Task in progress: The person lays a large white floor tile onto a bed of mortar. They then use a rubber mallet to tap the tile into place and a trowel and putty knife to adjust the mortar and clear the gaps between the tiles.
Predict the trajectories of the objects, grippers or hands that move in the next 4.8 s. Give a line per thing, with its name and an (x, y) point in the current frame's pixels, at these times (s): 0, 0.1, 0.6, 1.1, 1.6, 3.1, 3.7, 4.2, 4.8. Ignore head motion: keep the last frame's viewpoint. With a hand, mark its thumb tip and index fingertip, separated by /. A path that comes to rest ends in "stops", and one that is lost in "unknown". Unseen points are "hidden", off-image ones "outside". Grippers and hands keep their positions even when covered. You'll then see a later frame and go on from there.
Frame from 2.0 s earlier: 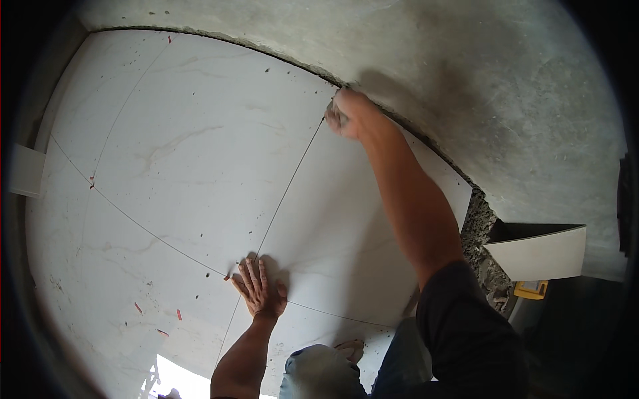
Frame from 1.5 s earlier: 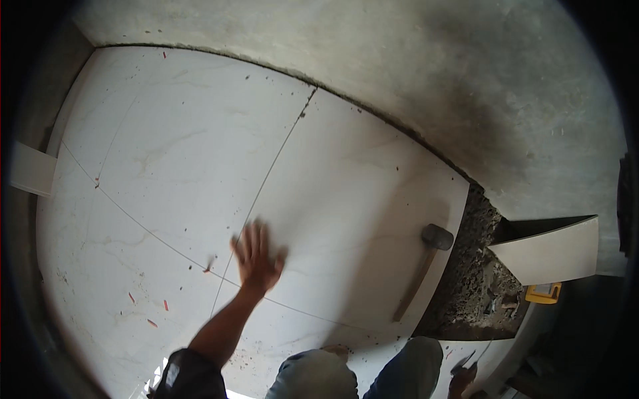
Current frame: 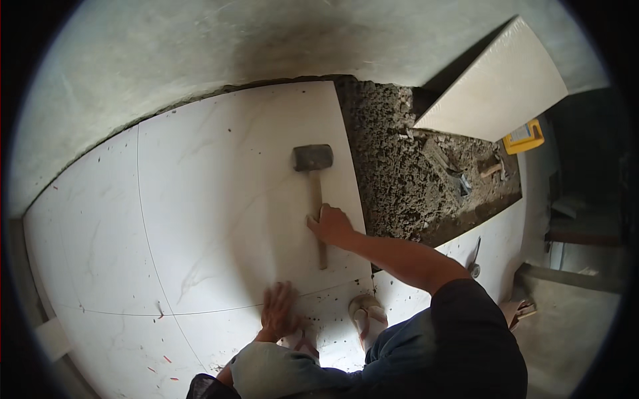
rubber mallet with wooden handle: (316, 185) (317, 181) (395, 147) (385, 153) (366, 151) (372, 130) (399, 143) (412, 192) (320, 170)
left hand: (302, 317)/(299, 294) (294, 308)/(286, 287) (185, 269)/(164, 261) (186, 268)/(164, 262) (192, 268)/(168, 260) (173, 240)/(149, 237) (197, 169)/(172, 164) (377, 146)/(388, 149) (247, 175)/(223, 158)
right hand: (314, 219)/(330, 217) (309, 208)/(319, 219) (380, 159)/(383, 168) (369, 159)/(364, 170) (364, 156)/(365, 166) (365, 133)/(361, 145) (391, 155)/(391, 168) (396, 224)/(400, 227) (337, 174)/(340, 179)

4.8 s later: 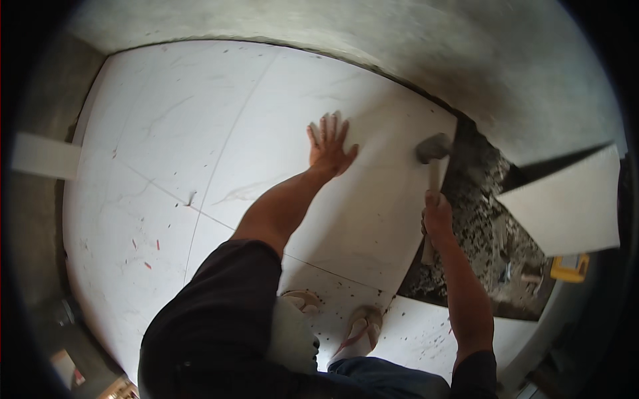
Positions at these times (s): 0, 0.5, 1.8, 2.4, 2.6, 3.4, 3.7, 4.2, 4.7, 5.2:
rubber mallet with wooden handle: (434, 174) (454, 136) (428, 163) (438, 140) (441, 141) (426, 150) (446, 142) (454, 149) (410, 154) (405, 154)
left hand: (359, 146)/(348, 120) (328, 95)/(312, 75) (304, 80)/(282, 66) unknown
right hand: (432, 193)/(429, 200) (446, 154)/(438, 168) (437, 181)/(424, 193) (413, 169)/(405, 185) (412, 164)/(403, 181) (430, 171)/(421, 184) (434, 168)/(424, 184) (426, 171)/(422, 181) (398, 175)/(395, 189) (409, 172)/(403, 188)

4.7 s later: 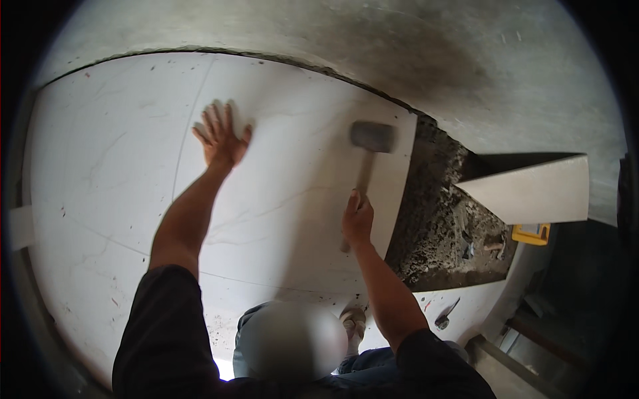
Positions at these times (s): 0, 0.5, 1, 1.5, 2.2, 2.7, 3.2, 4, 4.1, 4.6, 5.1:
rubber mallet with wooden handle: (366, 165) (361, 168) (384, 151) (378, 136) (409, 171) (380, 183) (397, 165) (384, 228) (377, 221) (415, 243) (410, 242)
left hand: (246, 129)/(225, 105) (287, 226)/(272, 198) (291, 229)/(277, 202) (304, 217)/(291, 191) (341, 208)/(332, 181) (350, 150)/(347, 125) (309, 145)/(297, 118) (279, 261)/(263, 239) (314, 271)/(311, 245) (343, 294)/(354, 270) (332, 294)/(337, 262)
right hand: (356, 190)/(354, 202) (368, 188)/(362, 202) (383, 177)/(376, 192) (392, 164)/(388, 177) (383, 195)/(376, 203) (380, 204)/(374, 214) (388, 187)/(379, 200) (369, 252)/(366, 256) (372, 254)/(368, 261) (385, 277)/(385, 277) (376, 277)/(376, 277)

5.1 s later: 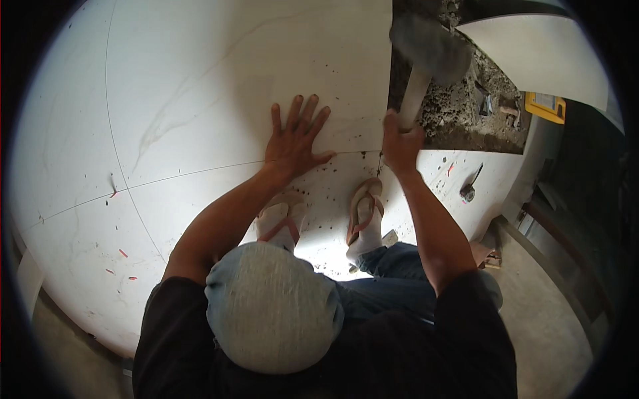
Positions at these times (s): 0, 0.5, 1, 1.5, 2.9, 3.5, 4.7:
rubber mallet with wooden handle: (419, 78) (390, 91) (337, 94) (376, 94) (406, 85) (374, 89) (438, 105)
left hand: (331, 163)/(327, 117) (330, 159)/(311, 106) (314, 157)/(290, 103) (312, 160)/(285, 108) unknown
right hand: (384, 128)/(385, 130) (375, 119)/(377, 124) (370, 118)/(373, 119) (368, 126)/(371, 126) (384, 114)/(388, 116) (387, 118)/(391, 121) (437, 153)/(441, 152)

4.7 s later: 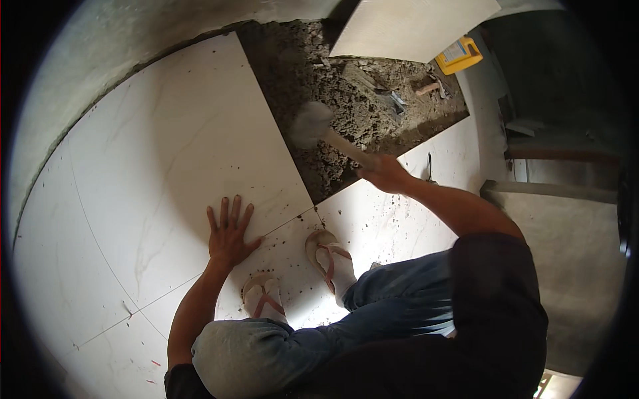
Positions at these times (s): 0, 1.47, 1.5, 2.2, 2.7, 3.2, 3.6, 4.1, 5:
rubber mallet with wooden handle: (332, 137) (400, 190) stops
long mortar-covered trowel: (379, 94) (310, 138) (306, 142) (291, 153) (287, 159) (311, 146) (285, 148) (279, 135) (299, 132)
left hand: (261, 242)/(248, 205) (271, 220)/(252, 197) stops
right hand: (356, 176)/(363, 172) (326, 121)/(316, 138) (321, 127)/(312, 144) (296, 150)/(303, 158) (293, 156)/(301, 160) (316, 139)/(320, 150) (292, 139)/(298, 150) (285, 126)/(290, 138) (309, 123)/(306, 139)

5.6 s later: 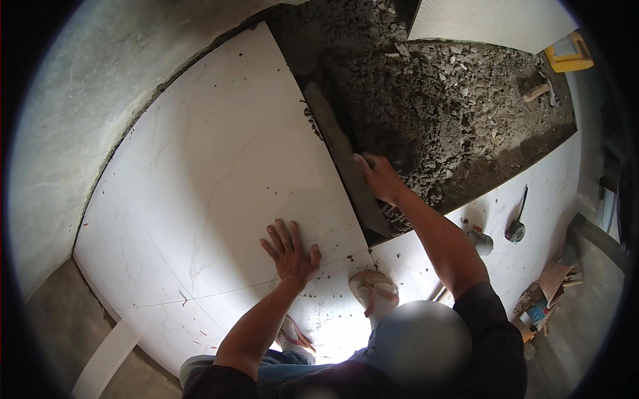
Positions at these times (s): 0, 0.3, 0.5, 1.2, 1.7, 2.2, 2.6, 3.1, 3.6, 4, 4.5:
rubber mallet with wooden handle: (475, 247) (475, 247) (475, 247) (475, 247) (475, 247) (475, 247) (475, 247) (475, 247) (460, 269) (468, 256) (439, 247)
long mortar-covered trowel: (346, 160) (335, 153) (324, 131) (296, 77) (324, 67) (302, 69) (469, 131) (486, 132) (482, 138) stops
right hand: (350, 154)/(356, 166) (338, 143)/(347, 155) (327, 117)/(338, 134) (295, 61)/(316, 73) (334, 56)/(345, 71) (310, 51)/(325, 67) (471, 120)/(442, 116) (488, 121)/(501, 129) (468, 239)/(490, 233) (451, 260)/(459, 263) (432, 244)/(435, 248)

